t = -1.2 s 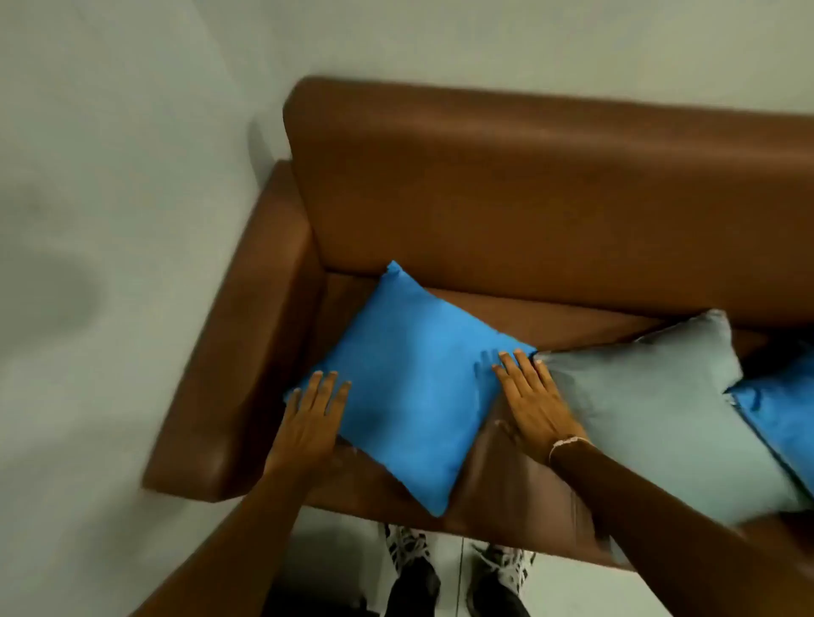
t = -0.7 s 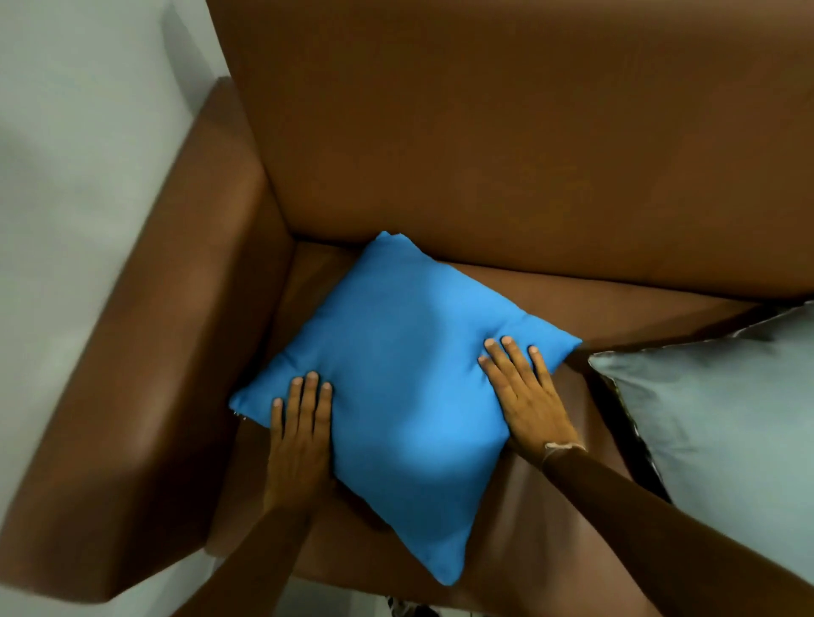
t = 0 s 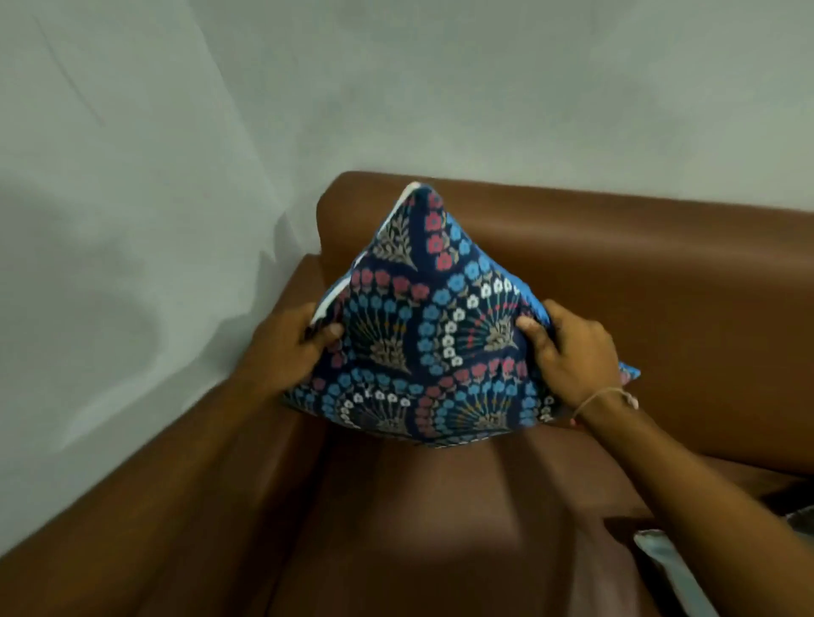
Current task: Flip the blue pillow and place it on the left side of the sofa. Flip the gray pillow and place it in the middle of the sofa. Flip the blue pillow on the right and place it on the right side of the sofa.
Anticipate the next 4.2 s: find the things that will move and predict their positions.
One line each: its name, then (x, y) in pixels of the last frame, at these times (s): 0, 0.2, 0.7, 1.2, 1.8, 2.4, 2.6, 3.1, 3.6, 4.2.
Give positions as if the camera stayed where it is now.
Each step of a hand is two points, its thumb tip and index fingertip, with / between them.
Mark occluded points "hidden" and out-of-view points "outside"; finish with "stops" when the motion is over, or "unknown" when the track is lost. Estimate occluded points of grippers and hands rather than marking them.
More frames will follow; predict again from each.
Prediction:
blue pillow with navy fan pattern: (430, 341) (407, 357) (411, 351) (350, 346) stops
gray pillow with cream floral pattern: (680, 579) (680, 579) (680, 579) (680, 579) outside outside outside (759, 430) (767, 431) (767, 431)
left hand: (343, 322)/(340, 312) (340, 311)/(337, 317) (334, 314)/(307, 286) (496, 418)/(478, 341) outside (738, 504)/(721, 464) (741, 388)/(696, 388) (674, 357)/(649, 335) outside outside
right hand: (520, 316)/(538, 328) (484, 320)/(495, 323) (557, 347)/(577, 326) outside outside outside outside outside outside outside

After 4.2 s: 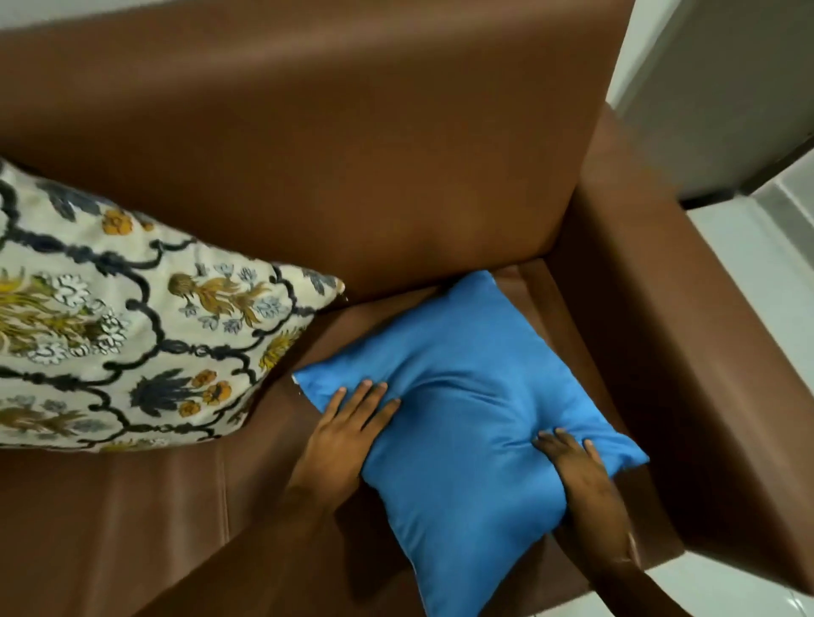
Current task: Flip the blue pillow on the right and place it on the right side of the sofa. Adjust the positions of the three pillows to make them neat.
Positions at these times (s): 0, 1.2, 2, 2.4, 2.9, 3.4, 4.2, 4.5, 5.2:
gray pillow with cream floral pattern: (108, 324) (108, 324) (108, 324) (108, 324) (108, 324) (108, 324) (53, 296) (61, 321) (65, 308)
blue pillow with navy fan pattern: (471, 433) (506, 209) (458, 247) (458, 247) (458, 247) (458, 247) (458, 247) (458, 247) (502, 224)
left hand: (373, 443)/(391, 410) (418, 185)/(379, 173) outside outside outside outside outside (11, 370)/outside (433, 276)/(373, 188)
right hand: (548, 492)/(540, 441) (625, 122)/(619, 116) outside outside outside outside (166, 304)/(193, 253) (197, 333)/(204, 234) (573, 272)/(606, 176)

